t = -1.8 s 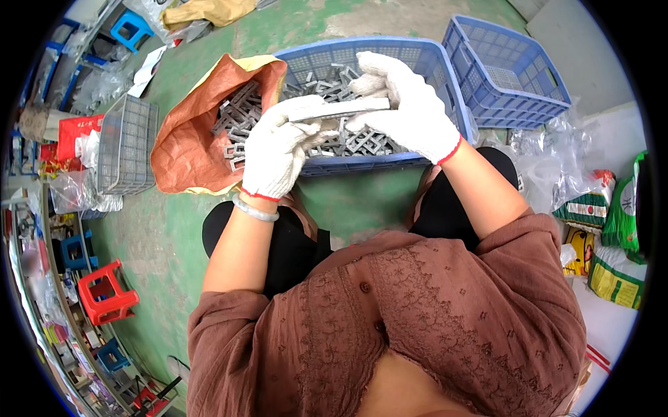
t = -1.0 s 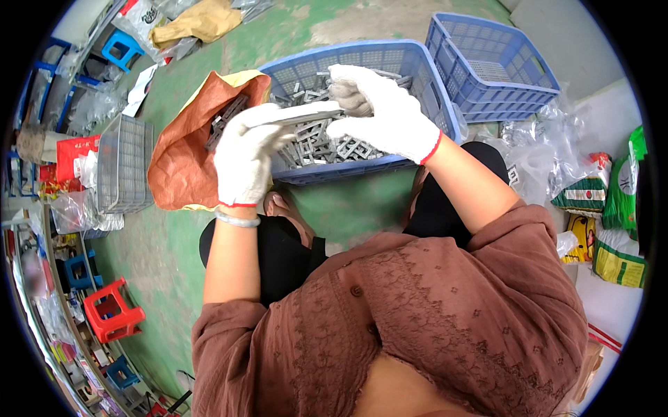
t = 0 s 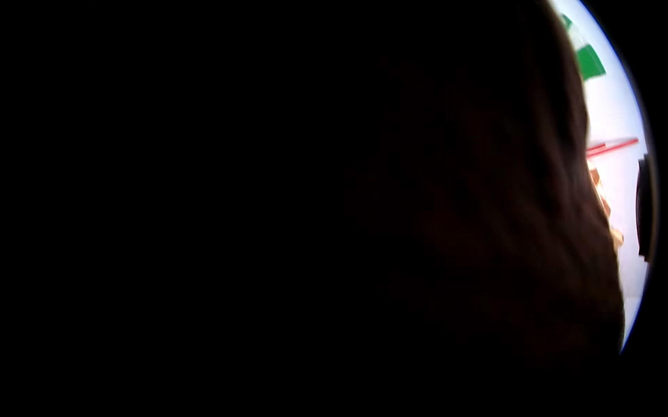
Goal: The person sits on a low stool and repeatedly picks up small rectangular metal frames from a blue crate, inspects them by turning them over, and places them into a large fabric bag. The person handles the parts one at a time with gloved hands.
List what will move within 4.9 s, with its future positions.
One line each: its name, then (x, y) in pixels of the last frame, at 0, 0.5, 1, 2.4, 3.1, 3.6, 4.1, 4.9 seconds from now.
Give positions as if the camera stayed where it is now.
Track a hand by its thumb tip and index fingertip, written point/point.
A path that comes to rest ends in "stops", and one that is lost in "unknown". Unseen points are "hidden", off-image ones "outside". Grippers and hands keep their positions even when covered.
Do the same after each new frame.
rectangular metal frame: hidden hidden hidden hidden hidden hidden (151, 160) (136, 178)
left hand: (118, 164)/(108, 150) (121, 154)/(113, 143) (191, 208)/(182, 195) (194, 211)/(186, 200) (193, 212)/(186, 204) (191, 212)/(183, 201) (145, 170)/(144, 171) (131, 197)/(126, 179)
right hand: (67, 282)/(57, 260) (68, 224)/(65, 210) (241, 118)/(239, 110) (228, 118)/(220, 111) (229, 126)/(219, 114) (211, 136)/(209, 135) (165, 141)/(160, 146) (154, 130)/(144, 142)

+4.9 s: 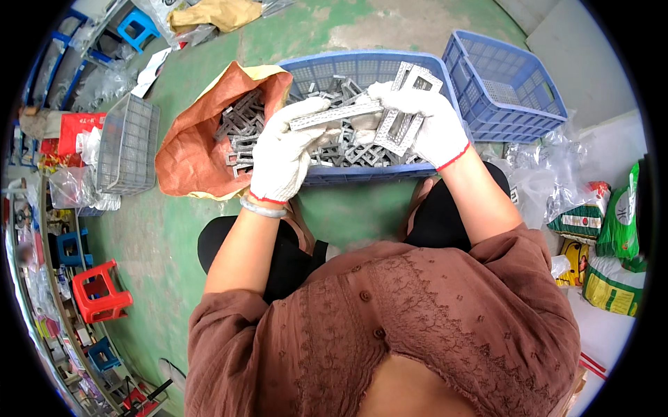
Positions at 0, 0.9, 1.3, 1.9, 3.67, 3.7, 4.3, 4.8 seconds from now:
rectangular metal frame: (336, 115) (344, 110) (339, 113) (339, 113) (346, 119) (346, 120) (226, 112) hidden
rectangular metal frame: (408, 111) (413, 102) (410, 105) (412, 107) (418, 108) (419, 108) (415, 105) (384, 115)
rectangular metal frame: (402, 102) (408, 96) (405, 98) (407, 100) (414, 102) (415, 102) (413, 100) (399, 119)
left hand: (317, 127)/(320, 102) (337, 131)/(308, 92) (322, 135)/(297, 83) (315, 136)/(296, 81) (322, 123)/(302, 85) (321, 122)/(307, 87) (218, 112)/(210, 107) (381, 153)/(379, 104)
right hand: (396, 97)/(370, 92) (397, 100)/(377, 78) (394, 105)/(375, 85) (396, 109)/(377, 86) (408, 104)/(388, 76) (408, 104)/(388, 76) (407, 78)/(393, 81) (409, 67)/(392, 73)

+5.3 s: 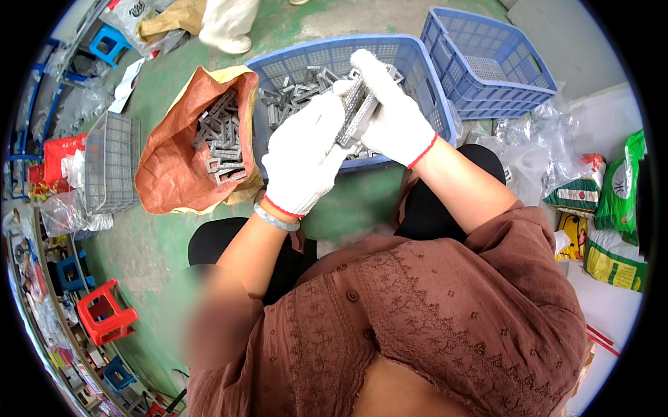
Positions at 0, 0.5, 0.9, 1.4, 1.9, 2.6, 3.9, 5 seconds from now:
rectangular metal frame: (355, 108) (320, 94) (316, 97) (316, 97) (320, 98) (314, 109) hidden hidden
rectangular metal frame: (367, 108) (367, 99) (373, 100) (373, 102) (375, 101) (393, 89) (330, 134) (316, 111)
left hand: (344, 141)/(343, 103) (281, 124)/(286, 92) (282, 122)/(283, 93) (280, 121)/(284, 91) (299, 118)/(299, 101) (291, 135)/(250, 77) (308, 137)/(325, 137) (294, 122)/(280, 87)
right hand: (367, 60)/(356, 69) (379, 50)/(343, 78) (367, 65)/(343, 73) (366, 67)/(336, 83) (364, 71)/(342, 81) (360, 113)/(343, 69) (341, 166)/(315, 91) (363, 103)/(348, 55)

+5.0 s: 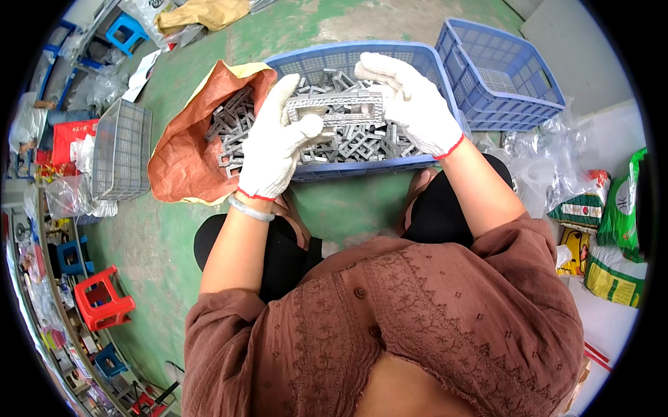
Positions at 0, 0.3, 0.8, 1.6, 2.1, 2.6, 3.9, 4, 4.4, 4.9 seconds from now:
rectangular metal frame: (334, 109) (344, 132) (334, 115) hidden hidden hidden hidden hidden hidden hidden
left hand: (312, 118)/(300, 84) (314, 128)/(311, 95) (309, 124)/(307, 96) (234, 105)/(222, 95) (253, 114)/(248, 102) (254, 117)/(253, 108) (268, 126)/(265, 107) (269, 122)/(267, 108) (273, 123)/(268, 110) (287, 124)/(273, 106)
right hand: (379, 104)/(367, 58) (366, 109)/(355, 73) (373, 99)/(359, 78) (381, 92)/(377, 78) (354, 133)/(350, 130) (327, 157)/(339, 151) (355, 129)/(361, 123) (355, 130)/(359, 122) (349, 128)/(354, 120) (355, 117)/(358, 109)

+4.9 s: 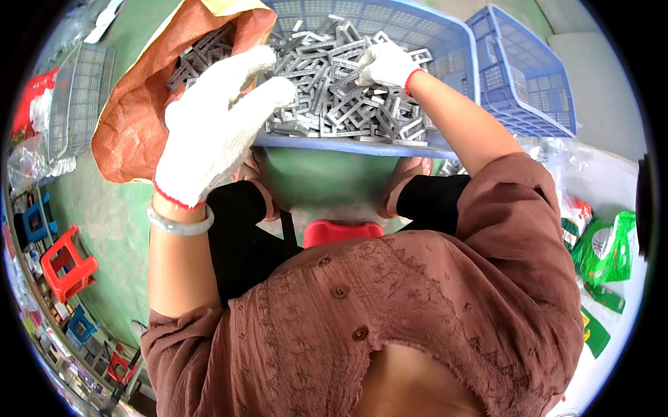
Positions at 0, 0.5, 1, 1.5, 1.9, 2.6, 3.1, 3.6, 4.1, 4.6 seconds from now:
rectangular metal frame: hidden (377, 78) (360, 90) (363, 84) (366, 87) (368, 114) (275, 58) hidden hidden hidden
rectangular metal frame: (353, 77) (392, 105) (399, 147) (444, 140) (459, 153) (451, 161) (444, 139) (405, 85) (400, 103) (381, 90)
rectangular metal frame: hidden (410, 72) (407, 105) (470, 89) (486, 100) (477, 109) (463, 89) (419, 76) (400, 117) (400, 115)
left hand: (279, 96)/(260, 64) (314, 63)/(327, 74) (332, 95)/(342, 83) (314, 97)/(324, 59) (313, 102)/(323, 61) (338, 126)/(305, 31) (239, 93)/(203, 14) (304, 84)/(269, 16) (339, 115)/(361, 74) (330, 107)/(341, 69)
right hand: (358, 82)/(362, 71) (422, 111)/(420, 88) (421, 134)/(405, 98) (462, 144)/(430, 66) (487, 164)/(436, 59) (479, 173)/(430, 61) (467, 137)/(424, 66) (432, 77)/(395, 63) (462, 68)/(407, 67) (474, 63)/(390, 85)

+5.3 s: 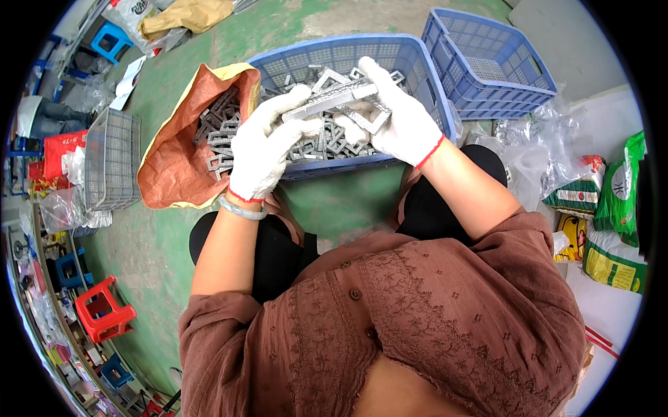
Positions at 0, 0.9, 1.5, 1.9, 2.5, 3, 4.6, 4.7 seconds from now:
rectangular metal frame: (330, 100) (291, 103) hidden hidden hidden hidden hidden hidden
rectangular metal frame: (354, 103) (347, 81) (338, 102) (338, 116) (341, 115) (339, 119) (242, 99) (227, 99)
left hand: (306, 121)/(304, 96) (263, 122)/(230, 66) (305, 121)/(289, 71) (300, 118)/(300, 93) (299, 120)/(301, 101) (299, 121)/(300, 100) (240, 117)/(241, 99) (228, 118)/(228, 101)
right hand: (371, 64)/(344, 79) (357, 107)/(342, 82) (363, 87)/(331, 103) (357, 85)/(326, 125) (366, 73)/(327, 121) (365, 72)/(330, 112) (351, 102)/(364, 63) (358, 96)/(371, 62)

